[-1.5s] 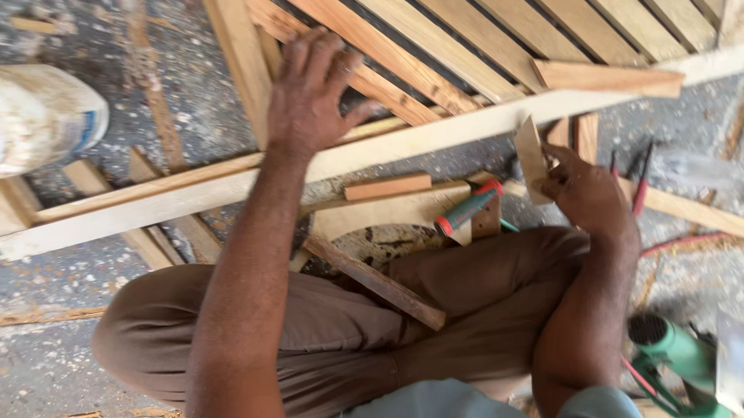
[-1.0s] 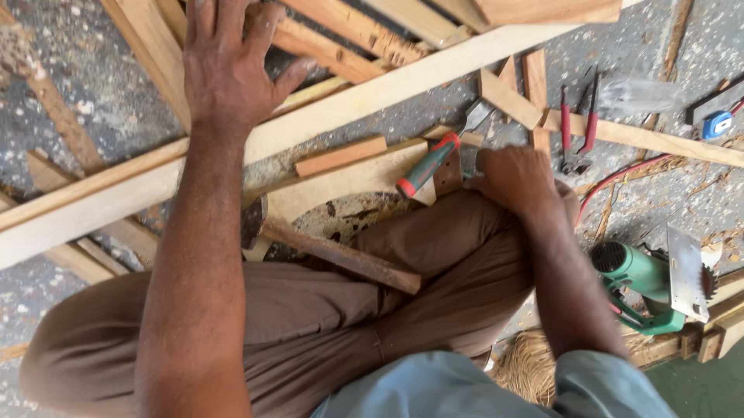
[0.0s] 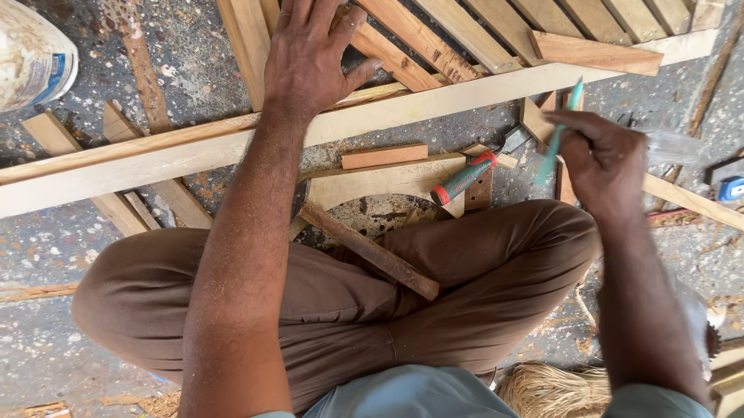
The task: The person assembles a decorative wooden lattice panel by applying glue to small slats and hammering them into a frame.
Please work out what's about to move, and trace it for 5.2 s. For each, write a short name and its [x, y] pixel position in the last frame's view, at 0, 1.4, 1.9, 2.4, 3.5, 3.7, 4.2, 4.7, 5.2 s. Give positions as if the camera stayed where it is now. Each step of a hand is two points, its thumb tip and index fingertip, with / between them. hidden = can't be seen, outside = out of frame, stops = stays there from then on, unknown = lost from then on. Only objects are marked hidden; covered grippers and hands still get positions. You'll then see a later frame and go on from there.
reddish wooden slat with angled ends: [374, 44] [380, 43] [367, 42] [346, 41] [351, 37] [350, 36] [342, 27] [364, 32] [464, 94]
teal pen: [560, 130] [469, 104] [471, 92] outside outside outside outside [511, 153] [503, 188]
left hand: [373, 66]/[352, 14] [367, 63]/[356, 4] [378, 70]/[356, 4] [375, 65]/outside [376, 60]/outside [375, 61]/outside [375, 63]/[354, 2] [377, 45]/outside outside
right hand: [569, 129]/[555, 105] [449, 110]/[438, 92] [449, 82]/[441, 70] outside outside outside outside [522, 165]/[528, 153] [544, 143]/[550, 131]

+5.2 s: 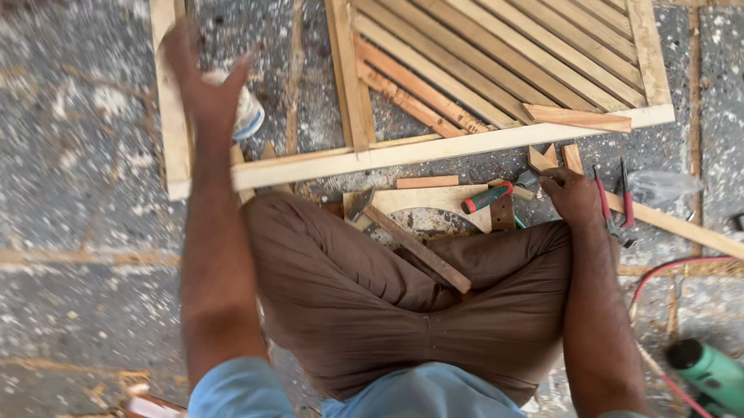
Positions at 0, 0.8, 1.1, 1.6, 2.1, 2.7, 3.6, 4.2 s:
white glue jar: [238, 110] [220, 119] [270, 121] [384, 125] [451, 150] [467, 159] [448, 155] [440, 157]
left hand: [250, 63]/[186, 30] [246, 134]/[190, 107] [287, 143]/[236, 94] [371, 160]/[380, 117] [430, 180]/[471, 173] [450, 200]/[495, 188] [432, 201]/[482, 186] [433, 210]/[482, 188]
right hand: [540, 179]/[545, 172] [538, 186]/[540, 179] [532, 178]/[536, 168] [445, 215]/[450, 197] [417, 197]/[423, 176] [416, 193]/[433, 154] [400, 189]/[408, 160] [400, 189]/[404, 167]

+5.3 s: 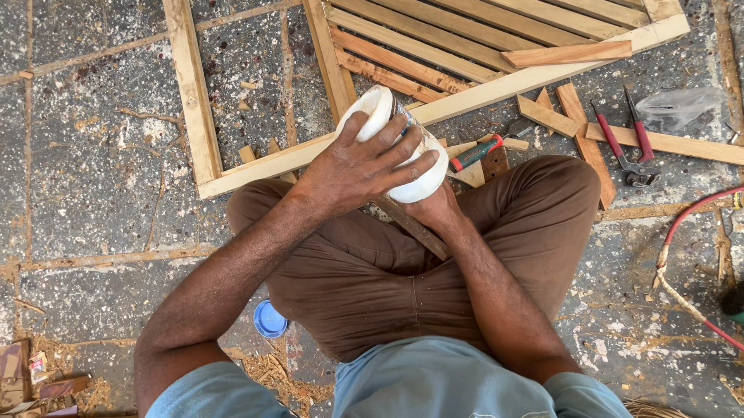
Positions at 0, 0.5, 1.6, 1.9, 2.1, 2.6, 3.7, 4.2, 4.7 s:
reddish wooden slat with angled ends: [387, 78] [387, 78] [387, 78] [366, 64] [353, 55] [191, 103] outside outside outside
white glue jar: [392, 144] [391, 150] [182, 212] [193, 262] [139, 262] stops
left hand: [401, 183]/[436, 156] [395, 185]/[430, 157] [214, 211]/[169, 230] [231, 265]/[185, 292] [216, 279]/[173, 302] [338, 105]/[321, 84] [385, 144]/[379, 99] [392, 154]/[390, 110] [391, 155]/[392, 111]
right hand: [392, 192]/[392, 169] [389, 197]/[391, 170] [434, 109]/[432, 75] [432, 105]/[429, 72] [426, 98]/[431, 63] [405, 152]/[405, 126] [435, 105]/[369, 84] [449, 56]/[382, 52] [462, 33]/[398, 28]

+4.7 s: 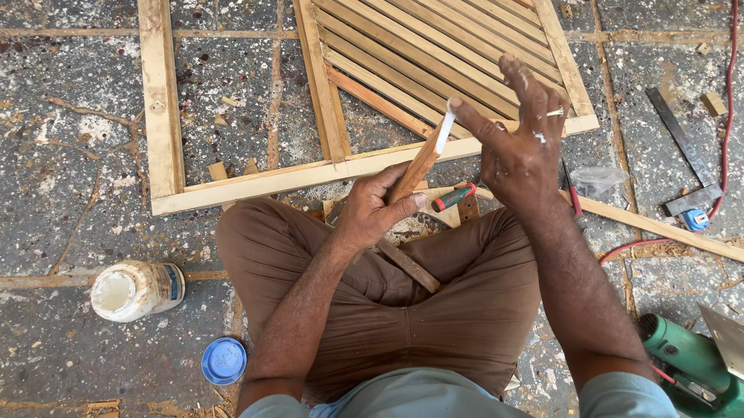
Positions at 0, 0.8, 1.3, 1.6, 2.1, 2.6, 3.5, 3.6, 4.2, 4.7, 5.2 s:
reddish wooden slat with angled ends: [409, 181] [401, 182] [376, 188] [368, 185] [368, 187] [367, 185] [371, 189] [371, 189] [397, 180] [395, 183] [332, 208]
left hand: [423, 201]/[419, 165] [420, 197]/[410, 161] [411, 190]/[398, 150] [409, 189]/[395, 146] [411, 192]/[397, 148] [410, 189]/[397, 144] [411, 191]/[400, 149] [410, 193]/[399, 151] [414, 198]/[407, 162] [408, 203]/[401, 171] [344, 229]/[328, 192]
right hand: [496, 118]/[455, 105] [486, 179]/[463, 150] [494, 154]/[442, 134] [495, 140]/[452, 145] [503, 108]/[455, 112] [486, 148]/[446, 160] [496, 151]/[447, 164] [500, 150]/[449, 161] [487, 151]/[450, 135] [483, 140]/[444, 127] [449, 152]/[430, 122]

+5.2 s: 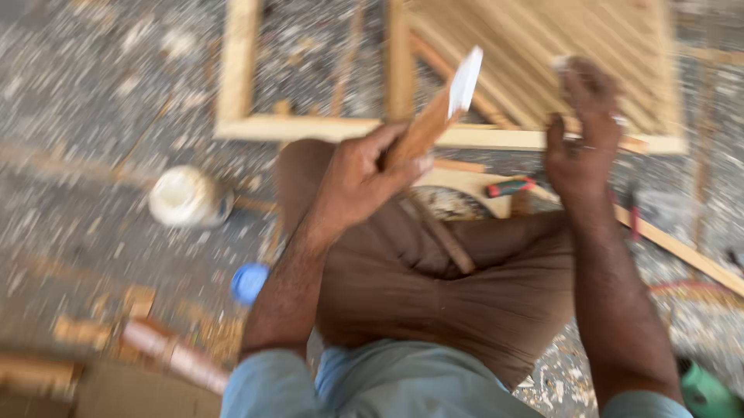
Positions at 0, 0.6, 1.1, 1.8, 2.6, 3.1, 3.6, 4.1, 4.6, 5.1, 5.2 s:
reddish wooden slat with angled ends: [418, 134] [117, 268] [164, 211] [193, 198] [167, 197] [85, 239] [196, 194] [241, 178] [252, 174] [266, 176] [269, 176]
white glue jar: [189, 197] [189, 197] [212, 190] [208, 195] [176, 192] [102, 236] stops
left hand: [421, 159]/[413, 115] [169, 239]/[101, 231] [222, 216]/[166, 180] [242, 211]/[199, 169] [227, 209]/[167, 175] [43, 232]/outside [117, 172]/[147, 180] [171, 138]/[202, 149] [187, 126]/[212, 136] [205, 121]/[226, 128] [209, 121]/[228, 126]
right hand: [556, 110]/[557, 67] [259, 188]/[225, 168] [233, 187]/[201, 190] [250, 194]/[239, 189] [228, 192]/[212, 181] [239, 184]/[224, 161] [315, 218]/[254, 199] [353, 212]/[295, 204] [346, 206]/[303, 223] [352, 178]/[304, 196] [341, 176]/[298, 200]

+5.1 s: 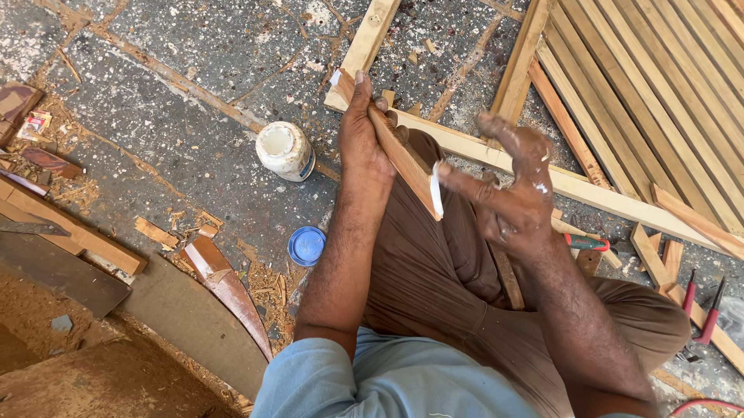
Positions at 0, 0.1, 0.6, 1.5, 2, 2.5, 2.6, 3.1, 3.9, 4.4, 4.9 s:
reddish wooden slat with angled ends: [388, 142] [390, 143] [393, 141] [407, 116] [418, 129] [418, 127] [418, 127] [421, 127] [421, 129] [418, 133] [256, 137]
left hand: [357, 76]/[370, 87] [361, 77]/[372, 86] [364, 79]/[374, 88] [400, 74]/[393, 71] [413, 86]/[406, 86] [414, 84]/[406, 88] [415, 84]/[406, 88] [419, 84]/[410, 87] [418, 85]/[411, 86] [418, 92]/[411, 89] [222, 98]/[227, 85]
right hand: [482, 168]/[440, 169] [474, 162]/[434, 171] [470, 184]/[435, 187] [514, 229]/[521, 192] [487, 239]/[459, 203] [494, 233]/[466, 226] [489, 227]/[460, 223] [517, 207]/[474, 197] [490, 227]/[455, 230] [512, 208]/[479, 200] [413, 173]/[390, 144]

